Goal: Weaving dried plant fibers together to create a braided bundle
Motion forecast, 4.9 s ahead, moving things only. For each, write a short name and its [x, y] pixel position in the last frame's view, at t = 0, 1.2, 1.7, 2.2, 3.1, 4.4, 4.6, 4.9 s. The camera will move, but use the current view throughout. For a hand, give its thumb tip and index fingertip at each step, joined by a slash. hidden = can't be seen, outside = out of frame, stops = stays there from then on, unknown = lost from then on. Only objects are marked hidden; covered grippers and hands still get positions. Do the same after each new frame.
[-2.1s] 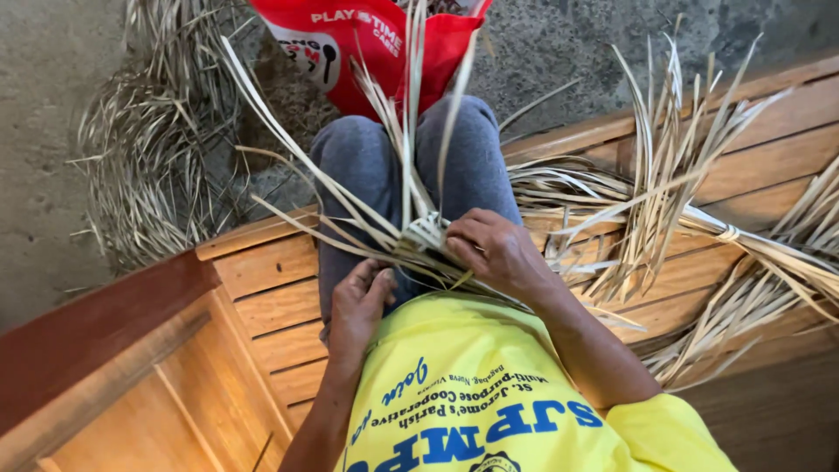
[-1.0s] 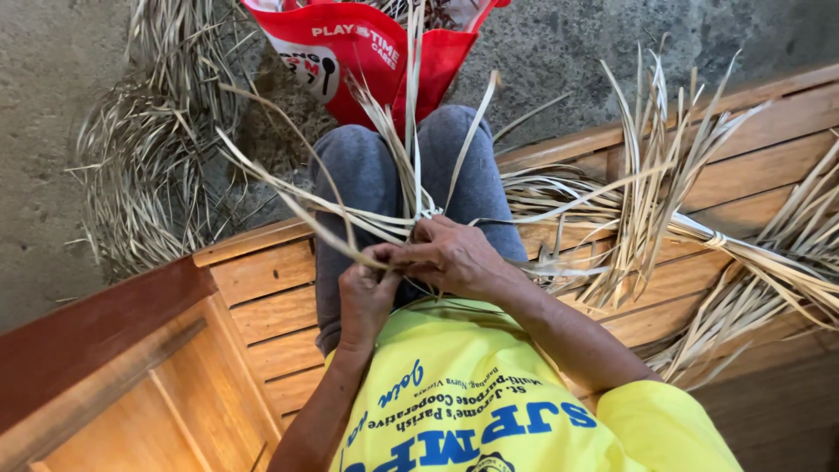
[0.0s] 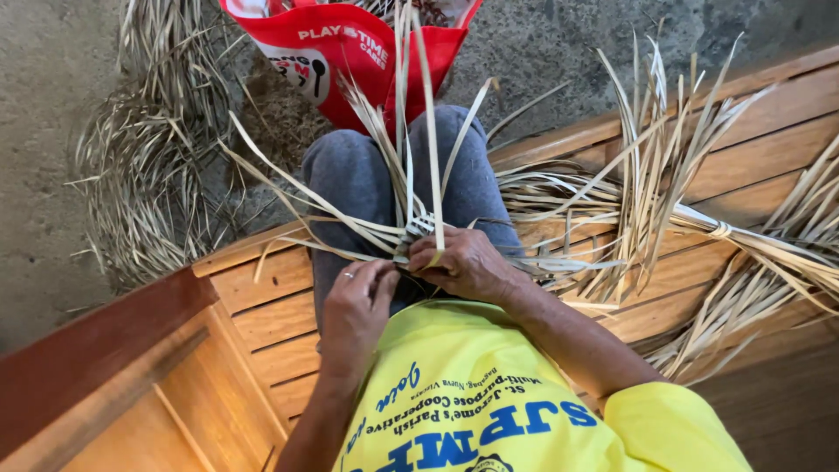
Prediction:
left hand: [395, 276]/[392, 268] [388, 268]/[380, 279] [417, 233]/[408, 229] [426, 226]/[415, 232] [408, 239]/[403, 235] [387, 226]/[354, 178] [382, 227]/[351, 179] [369, 223]/[359, 201]
right hand: [415, 275]/[410, 271] [805, 237]/[794, 204] [427, 266]/[433, 249] [435, 273]/[430, 251] [442, 275]/[431, 248] [420, 236]/[416, 224] [415, 239]/[414, 227] [416, 230]/[414, 214]

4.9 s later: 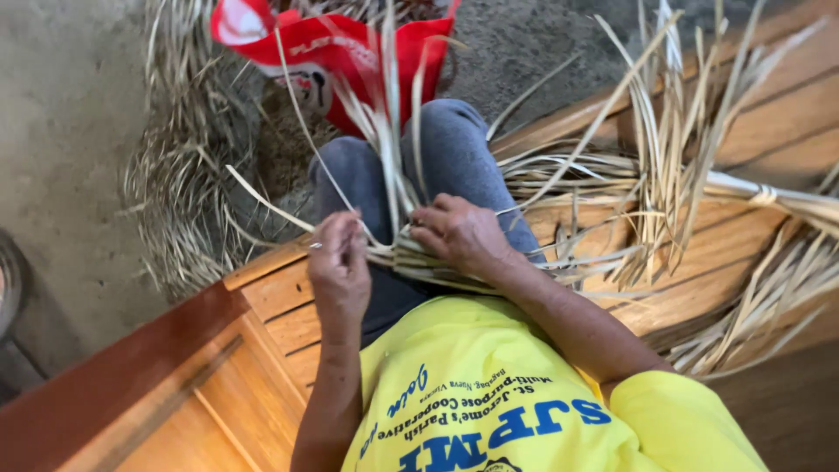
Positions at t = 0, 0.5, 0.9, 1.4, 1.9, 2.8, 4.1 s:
partly woven braid of dried fiber strips: [406, 250] [405, 249] [405, 246] [407, 243] [376, 260] [382, 255] [412, 247]
left hand: [364, 234]/[352, 213] [402, 268]/[386, 256] [400, 257]/[390, 250] [399, 250]/[392, 241] [428, 284]/[427, 231] [448, 419]/[468, 449] [404, 259]/[403, 256]
right hand: [413, 235]/[411, 219] [415, 231]/[413, 216] [416, 230]/[414, 217] [416, 230]/[413, 218] [363, 324]/[333, 280] [374, 261]/[393, 260] [397, 238]/[407, 233]

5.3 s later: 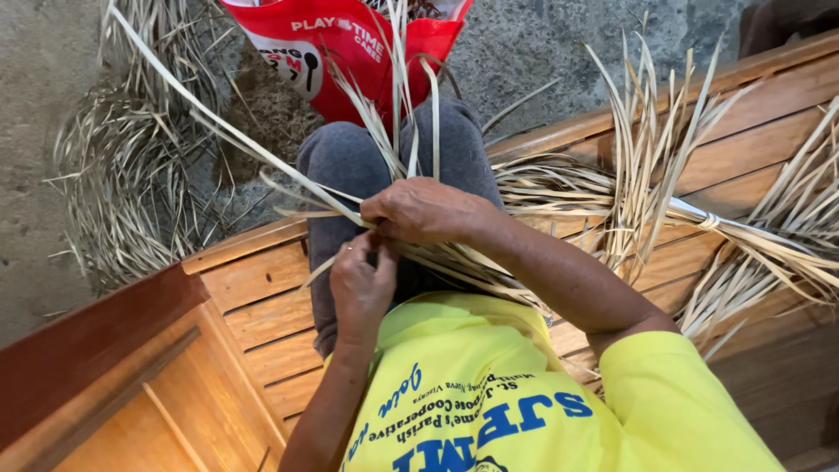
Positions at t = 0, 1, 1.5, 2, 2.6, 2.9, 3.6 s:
partly woven braid of dried fiber strips: [393, 231] [406, 231] [406, 227] [398, 223] [395, 218] [392, 218] [412, 226]
left hand: [385, 245]/[383, 238] [395, 238]/[394, 235] [396, 237]/[396, 233] [395, 235]/[391, 236] [392, 232]/[391, 226] [392, 231]/[389, 230] [404, 227]/[404, 222]
right hand: [380, 231]/[372, 227] [411, 248]/[427, 250] [397, 241]/[416, 247] [396, 220]/[409, 217] [392, 221]/[402, 214] [391, 221]/[397, 216] [416, 248]/[427, 241]

